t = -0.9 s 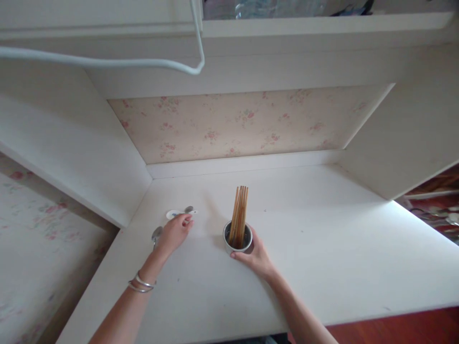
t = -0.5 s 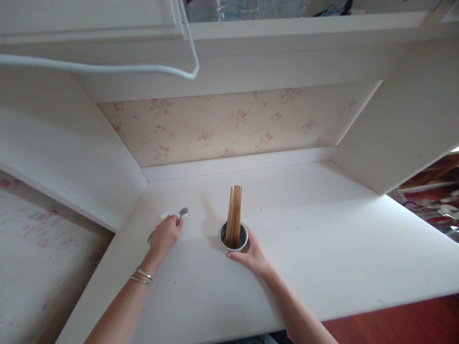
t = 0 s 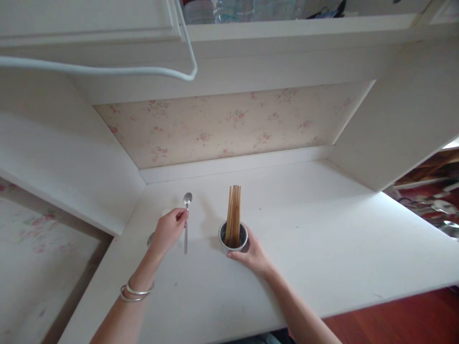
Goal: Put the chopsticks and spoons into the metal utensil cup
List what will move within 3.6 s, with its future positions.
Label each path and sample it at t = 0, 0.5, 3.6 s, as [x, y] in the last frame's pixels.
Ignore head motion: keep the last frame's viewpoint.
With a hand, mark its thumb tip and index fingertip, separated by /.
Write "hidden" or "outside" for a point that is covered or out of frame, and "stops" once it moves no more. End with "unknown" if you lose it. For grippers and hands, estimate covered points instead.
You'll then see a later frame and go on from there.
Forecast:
small long-handled metal spoon: [186, 220] [223, 219] [218, 216]
large metal spoon: [151, 242] [151, 242] [213, 215]
metal utensil cup: [234, 239] [234, 240] [223, 242]
left hand: [188, 213]/[188, 216] [220, 210]/[220, 213] [232, 249]/[228, 223]
right hand: [229, 255]/[236, 223] [228, 254]/[235, 223] [222, 217]/[221, 218]

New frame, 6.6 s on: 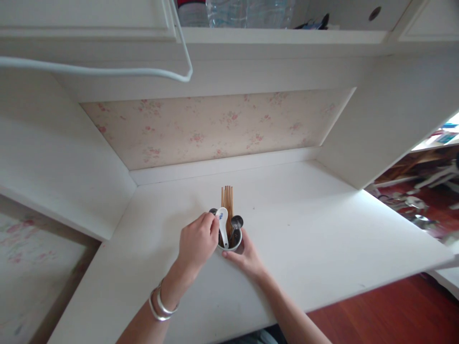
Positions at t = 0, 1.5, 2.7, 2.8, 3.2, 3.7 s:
small long-handled metal spoon: [214, 213] hidden [273, 170] stops
large metal spoon: [236, 226] hidden [288, 180] stops
white ceramic spoon: [223, 225] hidden [278, 182] stops
metal utensil cup: [230, 241] hidden [273, 190] stops
bunch of wooden chopsticks: [227, 205] hidden [283, 166] stops
left hand: [217, 219]/[215, 227] [203, 263]/[195, 281] unknown

